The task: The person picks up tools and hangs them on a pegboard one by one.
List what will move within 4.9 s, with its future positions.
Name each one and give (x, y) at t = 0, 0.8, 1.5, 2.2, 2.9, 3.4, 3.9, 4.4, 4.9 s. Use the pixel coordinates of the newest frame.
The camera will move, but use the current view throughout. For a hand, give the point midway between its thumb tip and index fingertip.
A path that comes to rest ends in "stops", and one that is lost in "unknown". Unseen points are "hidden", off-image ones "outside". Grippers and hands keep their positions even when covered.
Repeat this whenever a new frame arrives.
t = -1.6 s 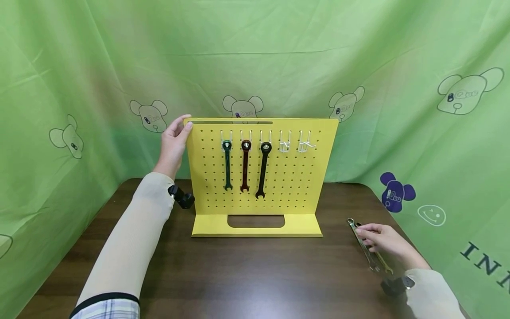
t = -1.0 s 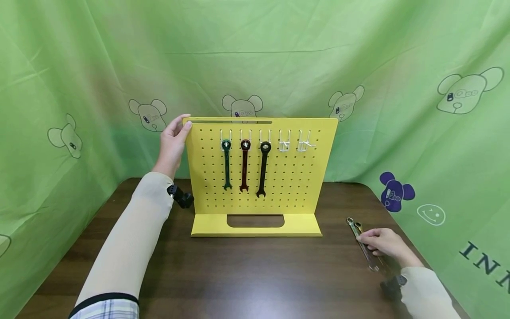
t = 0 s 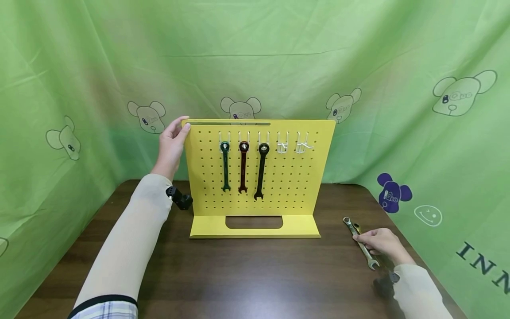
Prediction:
silver combination wrench: (361, 243) (360, 242) (342, 218) (308, 190) (292, 176) (285, 174) (283, 172) (280, 167) (280, 167)
right hand: (371, 242) (370, 238) (351, 213) (319, 186) (303, 173) (298, 172) (297, 171) (300, 175) (306, 184)

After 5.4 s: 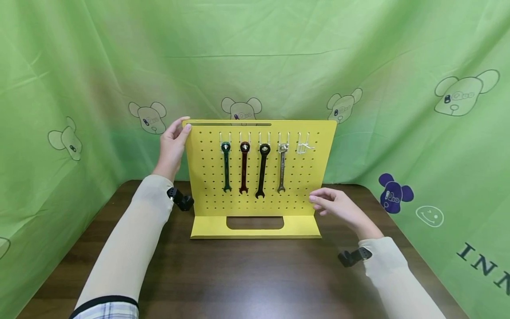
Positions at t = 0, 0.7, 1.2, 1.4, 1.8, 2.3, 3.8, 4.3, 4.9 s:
gold combination wrench: (372, 249) (372, 249) (372, 249) (372, 249) (371, 248) (371, 248) (361, 234) (348, 208) (334, 183)
right hand: (324, 197) (365, 225) (384, 239) (384, 240) (383, 244) (381, 246) (368, 228) (356, 202) (344, 177)

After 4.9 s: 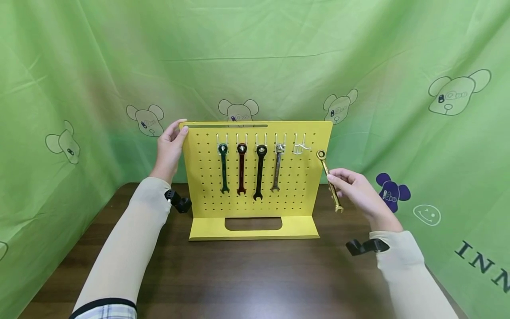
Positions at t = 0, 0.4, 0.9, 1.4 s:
gold combination wrench: (331, 183) (320, 177) (311, 175) (301, 170)
right hand: (341, 176) (331, 171) (322, 171) (314, 168)

